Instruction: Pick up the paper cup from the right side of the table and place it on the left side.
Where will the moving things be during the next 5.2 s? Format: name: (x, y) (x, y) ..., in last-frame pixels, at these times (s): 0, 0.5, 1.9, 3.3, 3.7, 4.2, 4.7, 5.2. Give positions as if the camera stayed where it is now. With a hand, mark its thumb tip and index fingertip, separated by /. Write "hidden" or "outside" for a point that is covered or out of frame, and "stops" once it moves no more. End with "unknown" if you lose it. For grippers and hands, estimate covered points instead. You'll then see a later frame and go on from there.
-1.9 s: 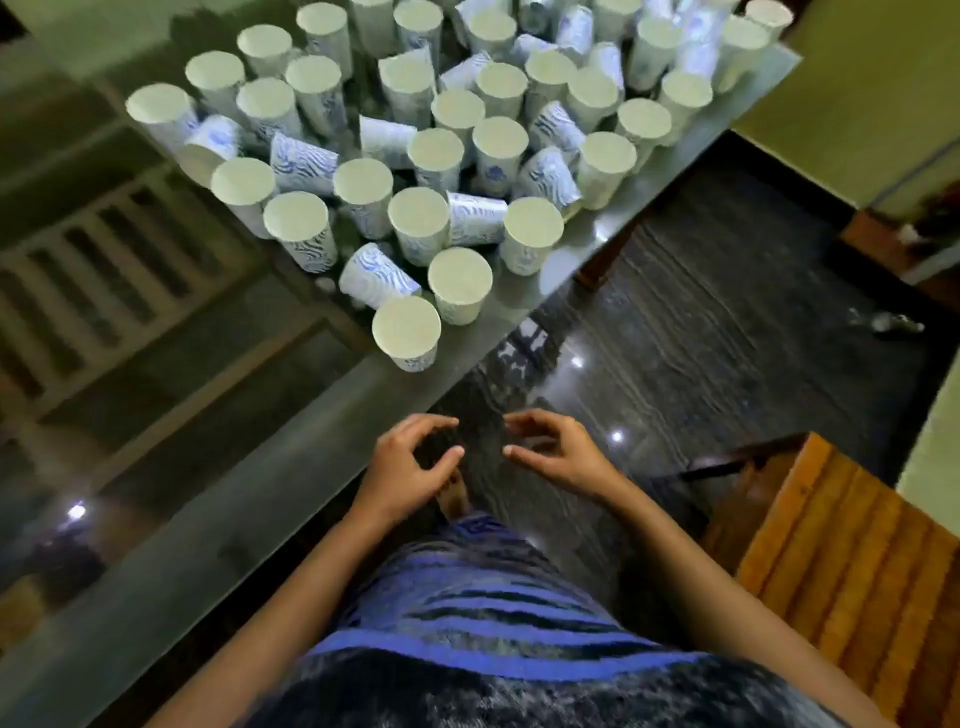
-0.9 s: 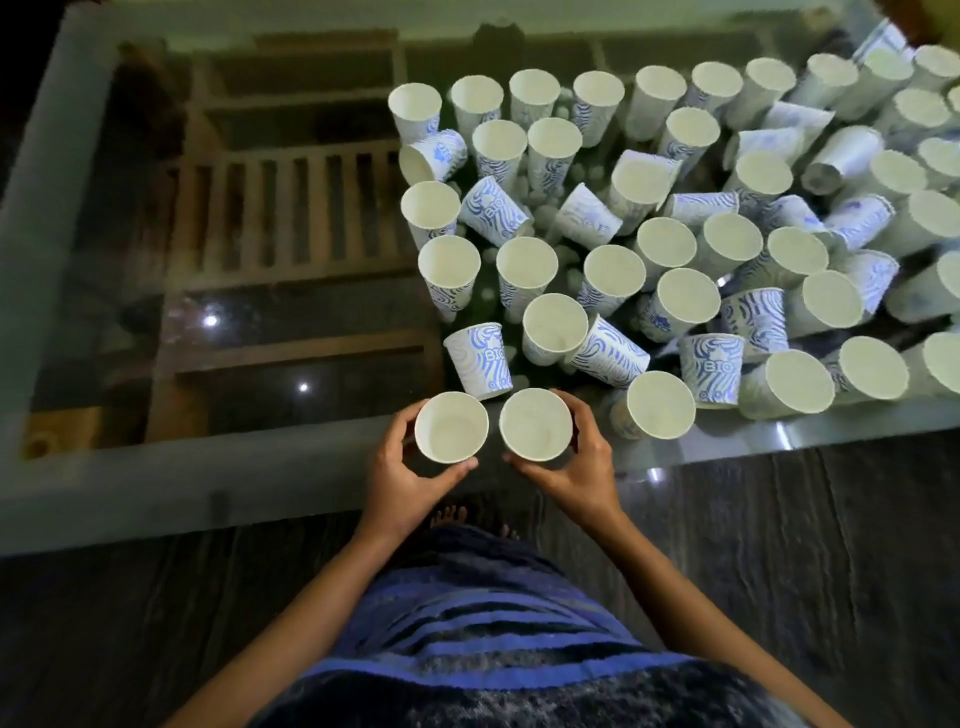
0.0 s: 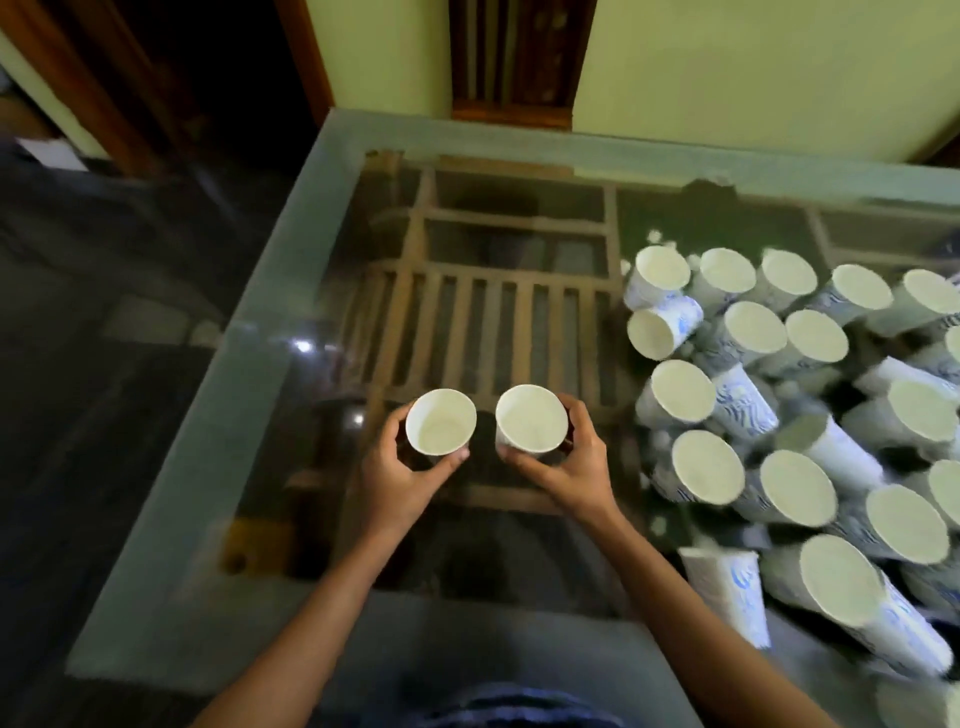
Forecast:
white and blue paper cup: (441, 423) (353, 214) (350, 200) stops
white and blue paper cup: (531, 420) (411, 209) (400, 205) stops
white and blue paper cup: (677, 395) (677, 395) (677, 395) (609, 352) (586, 340) (508, 293) (468, 213) (466, 209)
white and blue paper cup: (665, 326) (665, 326) (665, 326) (668, 327) (646, 342) (573, 292) (524, 222) (522, 215)
left hand: (459, 445)/(419, 400) (374, 236)/(340, 204) (454, 246)/(435, 210) (624, 384)/(594, 327) (600, 369)/(567, 318) (523, 316)/(486, 273) (484, 234)/(446, 201) (482, 239)/(438, 208)
right hand: (495, 443)/(536, 391) (388, 234)/(423, 197) (491, 261)/(520, 228) (698, 340)/(675, 307) (669, 345)/(649, 304) (562, 307)/(591, 266) (504, 238)/(541, 204) (508, 239)/(551, 204)

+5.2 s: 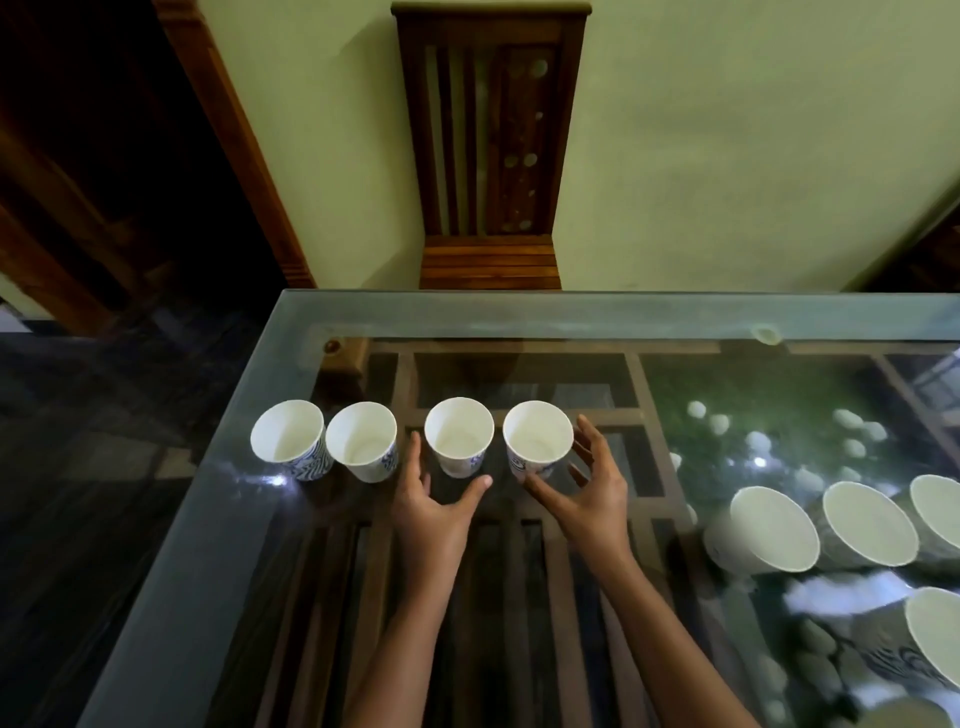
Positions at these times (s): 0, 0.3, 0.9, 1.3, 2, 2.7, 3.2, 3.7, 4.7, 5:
white and blue paper cup: (763, 531) (763, 531) (755, 529) (747, 523) (572, 543) (286, 526) (274, 528) (260, 531) stops
white and blue paper cup: (861, 525) (861, 525) (853, 524) (828, 526) (658, 547) (373, 527) (362, 525) (352, 528) stops
white and blue paper cup: outside outside outside outside outside outside outside outside outside (863, 713)
left hand: (487, 484)/(418, 439) (573, 580)/(533, 531) (803, 591)/(731, 497) (785, 567)/(728, 493) (603, 593)/(536, 523) (286, 572)/(229, 510) (277, 582)/(212, 512) (499, 653)/(454, 565) outside (857, 727)/(837, 721)
right hand: (525, 482)/(576, 420) (626, 560)/(666, 495) (860, 559)/(889, 487) (829, 548)/(854, 465) (639, 597)/(668, 503) (320, 577)/(371, 491) (319, 588)/(372, 488) (599, 691)/(641, 597) outside (958, 705)/(952, 671)

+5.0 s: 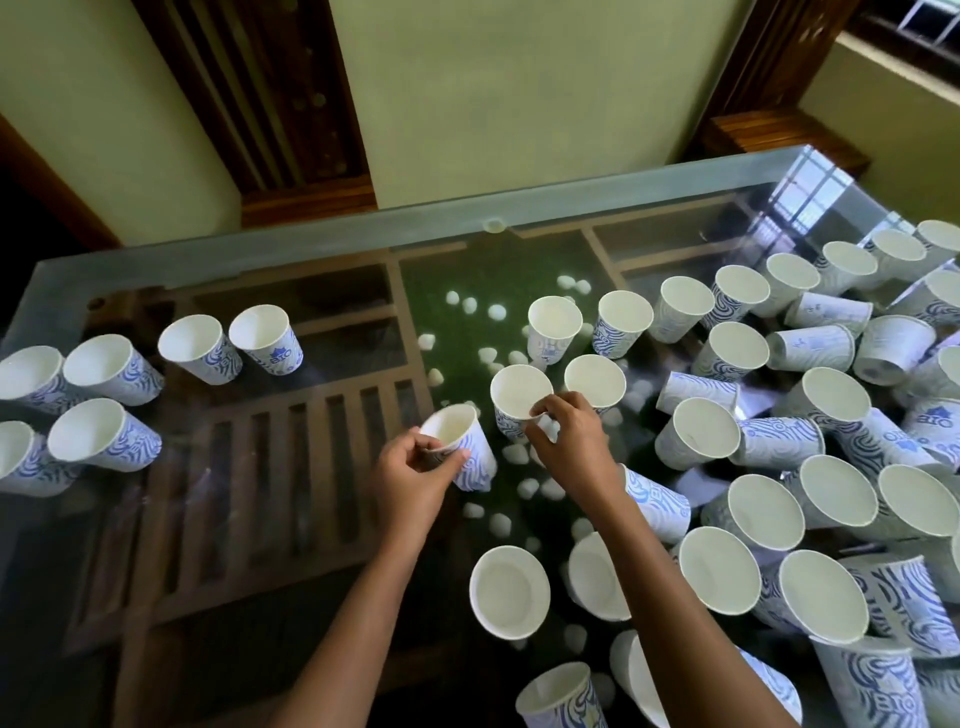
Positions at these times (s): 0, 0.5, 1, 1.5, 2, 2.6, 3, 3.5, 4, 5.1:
white and blue paper cup: (459, 446) (439, 438) (336, 430) (195, 417) stops
white and blue paper cup: (521, 399) (518, 419) (420, 415) (278, 394) (276, 392) (267, 396) stops
white and blue paper cup: (554, 327) (554, 327) (554, 327) (554, 327) (554, 327) (554, 327) (554, 327) (553, 325) (413, 320) (335, 315)
white and blue paper cup: (594, 384) (594, 384) (594, 384) (594, 384) (594, 384) (594, 384) (595, 384) (589, 387) (499, 356) (398, 306)
left hand: (462, 456)/(442, 454) (467, 467)/(409, 419) (354, 449)/(292, 416) (213, 432)/(152, 405) (208, 441)/(136, 407) (379, 448)/(352, 410) (534, 412)/(514, 373) (574, 349)/(527, 308) (433, 334)/(386, 311) (365, 340)/(312, 325)
right hand: (526, 428)/(533, 412) (494, 457)/(538, 396) (393, 448)/(430, 390) (246, 423)/(290, 364) (250, 432)/(301, 360) (432, 427)/(467, 373) (574, 410)/(623, 365) (569, 403)/(605, 355) (473, 377)/(504, 323) (388, 335)/(430, 282)

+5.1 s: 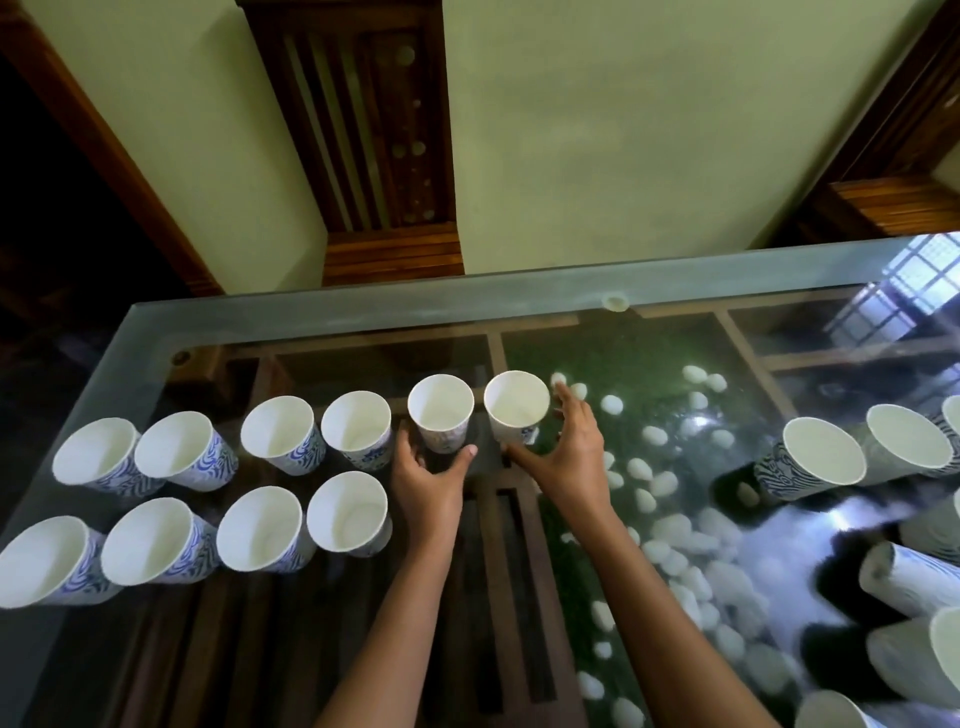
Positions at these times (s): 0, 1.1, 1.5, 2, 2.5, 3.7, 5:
white and blue paper cup: hidden outside outside (503, 603) (453, 494) stops
white and blue paper cup: hidden outside (827, 719) (597, 587) (537, 482) stops
left hand: (474, 447)/(411, 419) outside outside (540, 648)/(465, 567) (483, 521)/(413, 474) outside outside
right hand: (505, 446)/(559, 382) outside/(862, 707) outside/(844, 668) (586, 646)/(627, 552) (519, 517)/(570, 450) outside outside

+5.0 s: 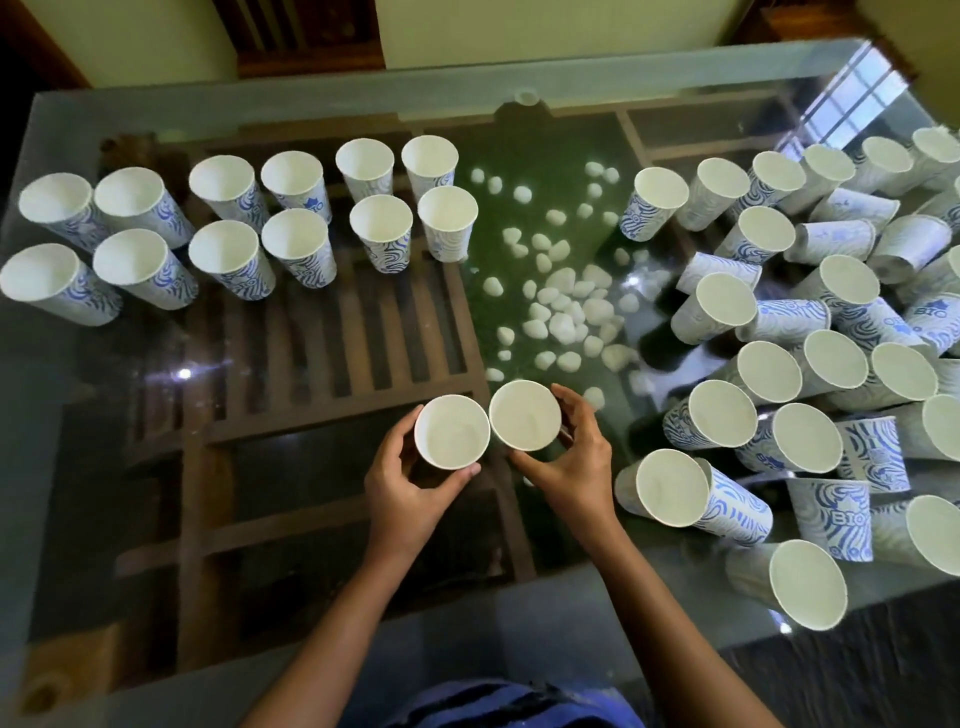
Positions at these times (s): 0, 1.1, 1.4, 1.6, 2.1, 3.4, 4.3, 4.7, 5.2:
white and blue paper cup: (451, 432) (47, 356) (56, 346) stops
white and blue paper cup: (525, 416) (144, 333) stops
white and blue paper cup: (665, 486) (665, 486) (665, 486) (665, 486) (665, 486) (664, 479) (293, 373) (240, 318) (246, 319)
white and blue paper cup: (734, 507) (734, 507) (734, 507) (734, 507) (734, 507) (693, 495) (377, 379) (324, 311) (320, 310)
left hand: (474, 469)/(423, 413) (75, 377)/(16, 348) (83, 378)/(27, 350) (78, 414)/(19, 387) (327, 482)/(301, 434) (665, 521)/(644, 454) (321, 396)/(268, 363) (268, 343)/(217, 313) (321, 411)/(272, 379)
right hand: (500, 452)/(546, 390) (111, 368)/(164, 301) (107, 362)/(166, 290) (117, 384)/(177, 302) (359, 497)/(388, 433) (691, 511)/(706, 459) (355, 412)/(388, 353) (292, 337)/(337, 285) (381, 394)/(421, 331)

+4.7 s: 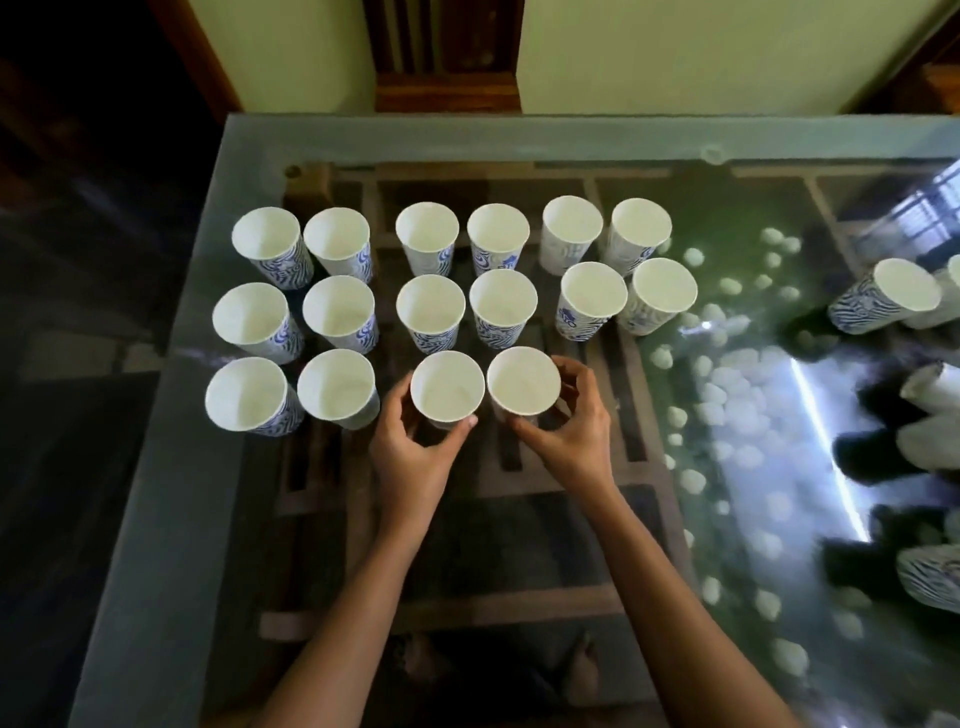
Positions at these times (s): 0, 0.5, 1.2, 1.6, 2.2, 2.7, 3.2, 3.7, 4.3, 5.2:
white and blue paper cup: outside outside outside outside (931, 562) (659, 433) (616, 372) stops
white and blue paper cup: outside outside outside outside outside (758, 442) (688, 370) stops
left hand: (471, 419)/(418, 377) (528, 507)/(474, 461) outside outside (933, 606)/(901, 519) (681, 466)/(626, 404) (640, 403)/(581, 345) (701, 522)/(641, 455) outside outside
right hand: (499, 417)/(548, 362) (603, 501)/(646, 431) outside outside outside (741, 480)/(786, 409) (672, 396)/(721, 338) (769, 525)/(822, 444) outside outside

